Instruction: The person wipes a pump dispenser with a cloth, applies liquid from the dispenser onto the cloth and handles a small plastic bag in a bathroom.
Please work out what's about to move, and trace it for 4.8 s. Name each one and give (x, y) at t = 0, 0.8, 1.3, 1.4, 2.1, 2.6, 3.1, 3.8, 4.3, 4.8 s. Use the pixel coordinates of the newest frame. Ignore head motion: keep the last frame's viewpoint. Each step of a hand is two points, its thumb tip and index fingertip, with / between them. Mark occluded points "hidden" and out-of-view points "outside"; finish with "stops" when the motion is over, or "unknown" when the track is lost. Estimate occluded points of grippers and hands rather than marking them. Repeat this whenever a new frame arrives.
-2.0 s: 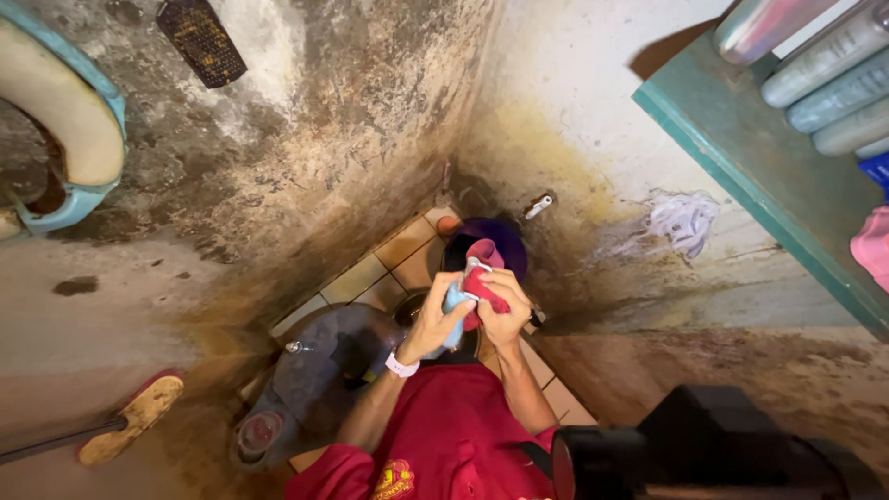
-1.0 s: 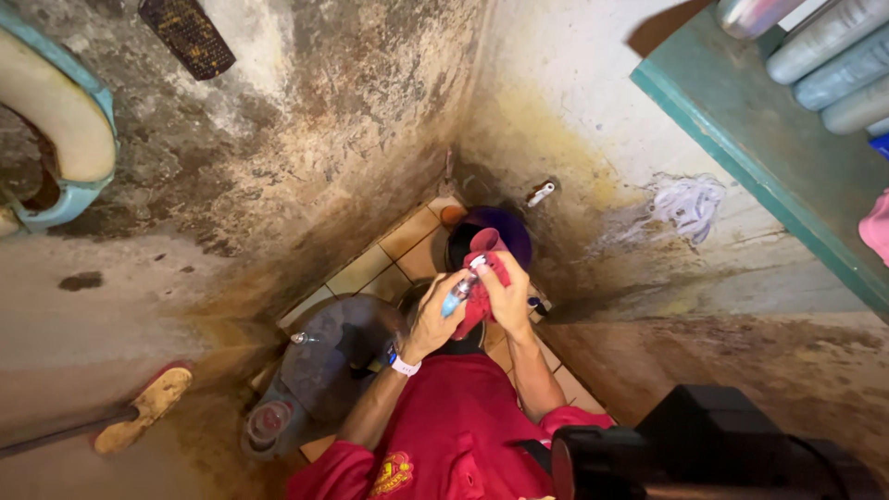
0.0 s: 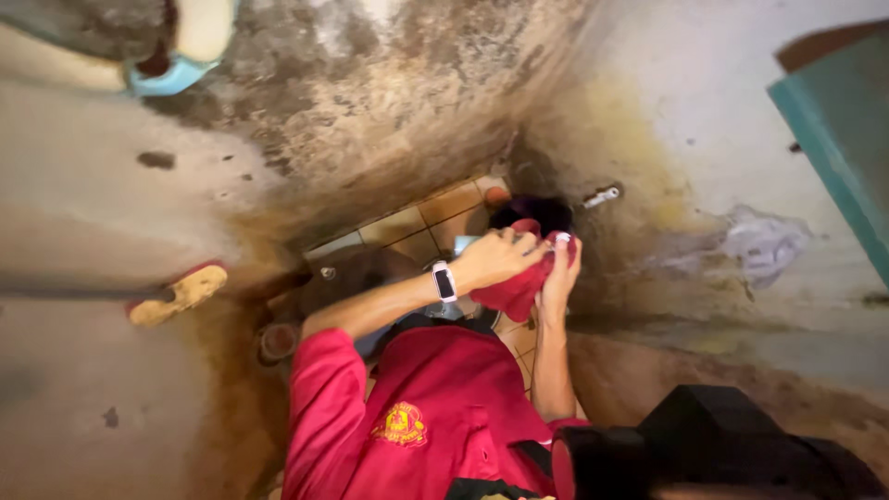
light blue pump bottle: (472, 247) (519, 257) (490, 247) (492, 248) (482, 254) (474, 271) (471, 268) (469, 261) (485, 256) (512, 241)
red cloth: (517, 287) (542, 281) (535, 261) (536, 264) (515, 266) (499, 263) (506, 265) (486, 263) (507, 275) (529, 275)
left hand: (523, 255)/(547, 237) (530, 270)/(546, 241) (508, 252)/(506, 217) (507, 254)/(504, 217) (490, 269)/(480, 232) (488, 276)/(486, 248) (477, 263)/(468, 225) (453, 235)/(465, 222) (509, 265)/(514, 235) (511, 242)/(499, 241)
right hand: (559, 240)/(556, 234) (588, 249)/(571, 243) (530, 253)/(539, 238) (529, 256)/(543, 241) (519, 249)/(523, 242) (488, 270)/(495, 252) (504, 263)/(509, 249) (476, 276)/(476, 257) (510, 244)/(513, 228) (540, 260)/(552, 232)

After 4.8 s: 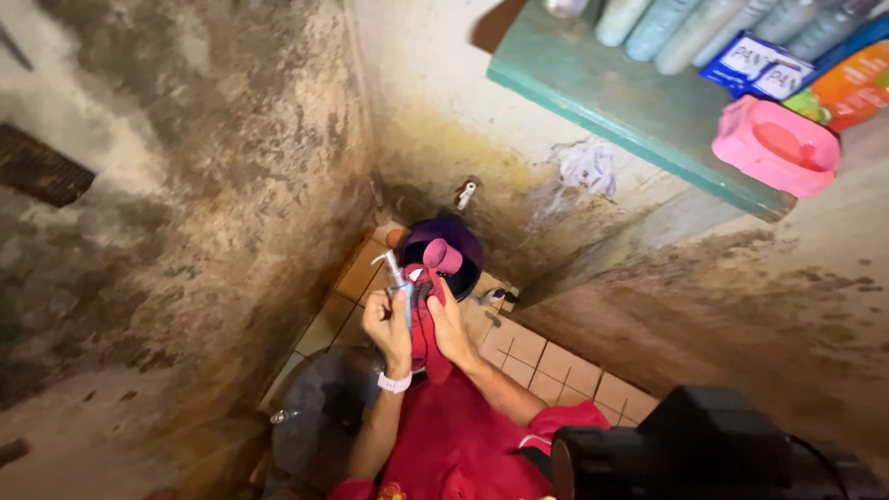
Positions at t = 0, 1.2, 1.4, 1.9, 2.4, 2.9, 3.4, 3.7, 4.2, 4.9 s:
light blue pump bottle: (403, 293) (389, 305) (396, 298) (384, 302) (380, 327) (349, 339) (350, 314) (365, 319) (368, 334) (388, 310)
red cloth: (428, 317) (428, 315) (437, 310) (436, 303) (399, 320) (370, 346) (387, 347) (392, 327) (389, 320) (409, 300)
left hand: (401, 295)/(392, 300) (379, 295)/(374, 270) (367, 287)/(391, 282) (356, 288)/(378, 282) (355, 309)/(372, 291) (329, 333)/(338, 319) (357, 317)/(345, 304) (359, 317)/(363, 296) (365, 329)/(358, 316) (393, 306)/(369, 283)
right hand: (427, 299)/(424, 268) (422, 301)/(420, 282) (425, 320)/(438, 286) (437, 318)/(447, 276) (389, 331)/(385, 305) (362, 347)/(353, 325) (378, 338)/(372, 317) (383, 297)/(379, 285) (379, 311)/(376, 296) (400, 304)/(399, 286)

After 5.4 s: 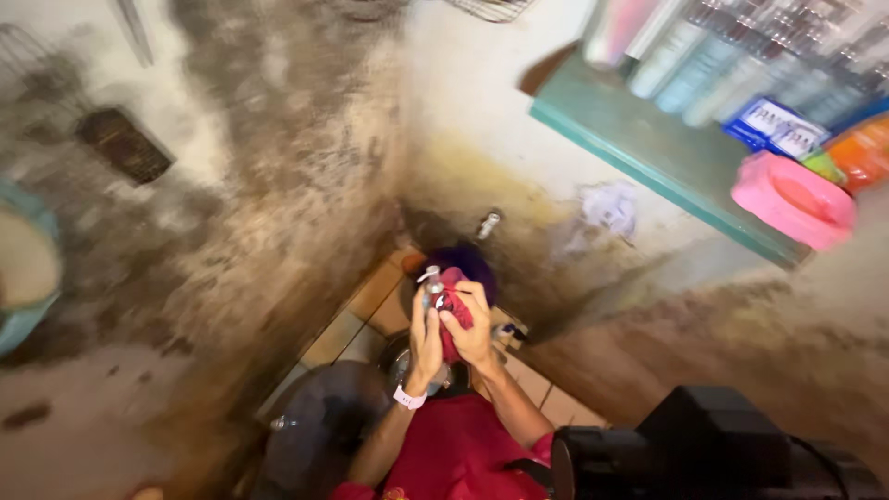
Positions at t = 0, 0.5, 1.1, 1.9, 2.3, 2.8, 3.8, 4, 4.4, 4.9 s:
light blue pump bottle: (431, 301) (482, 308) (490, 300) (525, 296) (492, 275) (470, 284) (483, 310) (485, 305) (486, 302) (493, 284)
red cloth: (453, 306) (499, 322) (510, 303) (491, 339) (505, 326) (499, 307) (502, 302) (508, 307) (504, 315) (505, 317)
left hand: (437, 306)/(436, 281) (495, 309)/(483, 264) (496, 290)/(497, 276) (558, 310)/(542, 288) (512, 273)/(505, 257) (446, 261)/(464, 263) (479, 292)/(490, 280) (501, 304)/(488, 283) (505, 304)/(491, 283) (496, 279)/(491, 265)
right hand: (447, 310)/(453, 293) (507, 289)/(500, 274) (509, 292)/(509, 277) (555, 304)/(544, 283) (536, 323)/(529, 289) (508, 303)/(513, 286) (490, 308)/(497, 295) (507, 305)/(506, 290) (511, 297)/(507, 285) (494, 317)/(501, 287)

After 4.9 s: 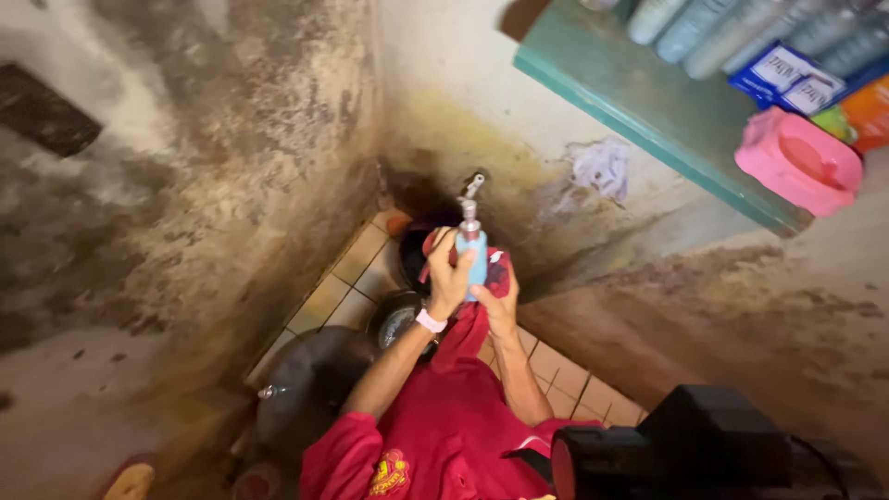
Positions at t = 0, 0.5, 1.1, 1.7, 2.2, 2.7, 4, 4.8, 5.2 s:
light blue pump bottle: (472, 256) (461, 271) (435, 258) (411, 254) (414, 248) (430, 247) (410, 299) (410, 316) (426, 289)
red cloth: (486, 287) (479, 275) (456, 260) (436, 300) (435, 303) (449, 281) (432, 279) (440, 284) (452, 306)
left hand: (476, 251)/(471, 235) (457, 265)/(465, 249) (441, 268)/(427, 242) (421, 262)/(399, 236) (444, 256)/(447, 245) (440, 260)/(432, 239) (411, 300)/(415, 267) (397, 301)/(421, 274) (435, 298)/(421, 275)
right hand: (475, 289)/(482, 256) (488, 260)/(490, 239) (465, 262)/(461, 239) (453, 251)/(443, 235) (463, 250)/(451, 230) (471, 254)/(466, 236) (432, 281)/(432, 266) (436, 284)/(438, 273) (467, 261)/(454, 255)

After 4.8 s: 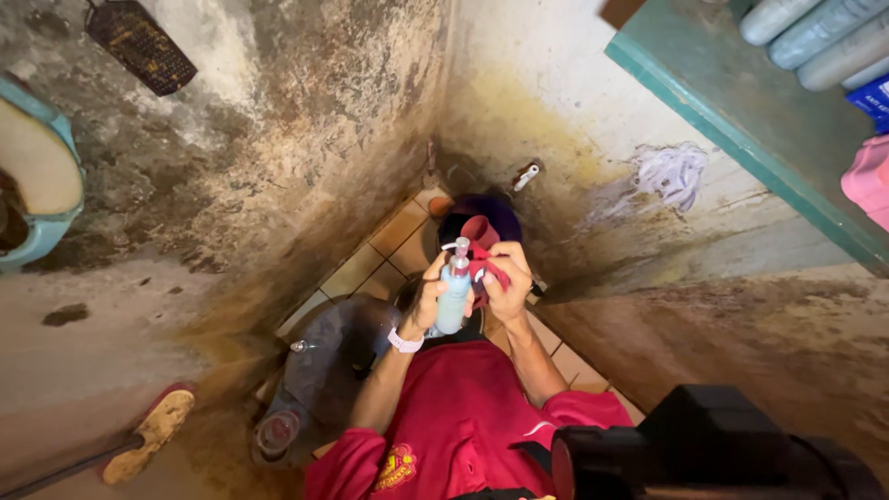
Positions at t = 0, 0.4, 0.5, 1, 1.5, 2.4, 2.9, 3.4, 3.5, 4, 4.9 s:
light blue pump bottle: (453, 296) (473, 272) (471, 271) (477, 275) (470, 255) (449, 254) (489, 262) (488, 254) (491, 267) (512, 278) (515, 232)
red cloth: (486, 269) (494, 293) (481, 306) (501, 279) (498, 261) (498, 267) (514, 265) (501, 297) (517, 288) (545, 264) (718, 33)
left hand: (444, 279)/(469, 257) (481, 283)/(469, 258) (481, 275)/(471, 256) (480, 281)/(476, 265) (483, 266)/(466, 246) (493, 249)/(490, 234) (510, 263)/(504, 241) (484, 233)/(508, 213) (503, 247)/(514, 217) (521, 288)/(527, 238) (544, 232)/(536, 189)
right hand: (482, 269)/(485, 259) (516, 251)/(504, 243) (516, 258)/(501, 243) (515, 252)/(508, 242) (498, 255)/(505, 243) (508, 250)/(514, 238) (531, 256)/(530, 239) (511, 265)/(514, 244) (514, 261)/(523, 235) (547, 245)/(554, 223) (655, 51)/outside

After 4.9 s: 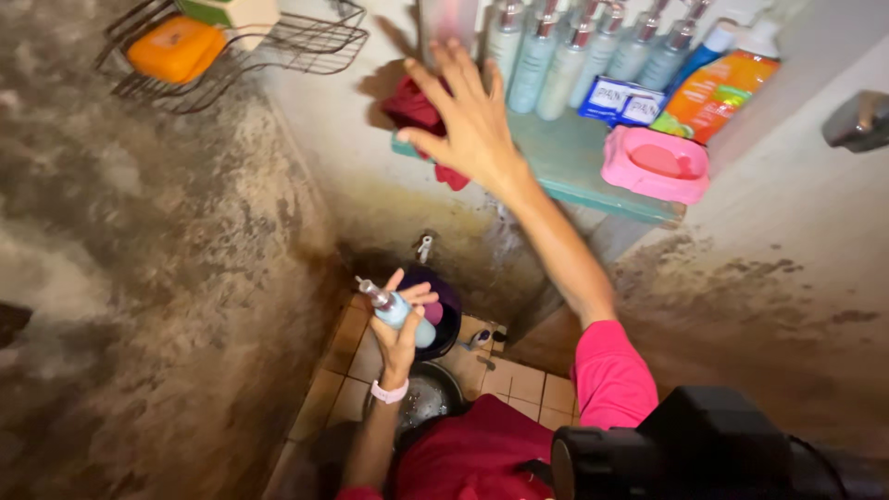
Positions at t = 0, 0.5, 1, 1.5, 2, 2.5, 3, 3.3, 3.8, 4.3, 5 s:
light blue pump bottle: (400, 314) (526, 219) (596, 115) (599, 86) (591, 79) (582, 79) hidden hidden hidden hidden hidden
pale blue pump bottle: outside outside outside outside outside outside outside outside outside outside (399, 322)
left hand: (419, 305)/(400, 270) (550, 234)/(548, 221) (614, 153)/(571, 84) (603, 160)/(584, 129) (603, 151)/(580, 121) (523, 240)/(519, 224) (352, 467)/(347, 472) outside (283, 491)/(246, 490) (279, 495)/(264, 488) (423, 340)/(421, 326)
right hand: (408, 145)/(422, 90) (549, 184)/(555, 154) (621, 51)/(622, 35) (631, 7)/outside outside (577, 216)/(581, 204) (376, 412)/(369, 414) (352, 494)/outside (343, 481)/(340, 485) (340, 484)/(326, 466) (415, 325)/(415, 304)

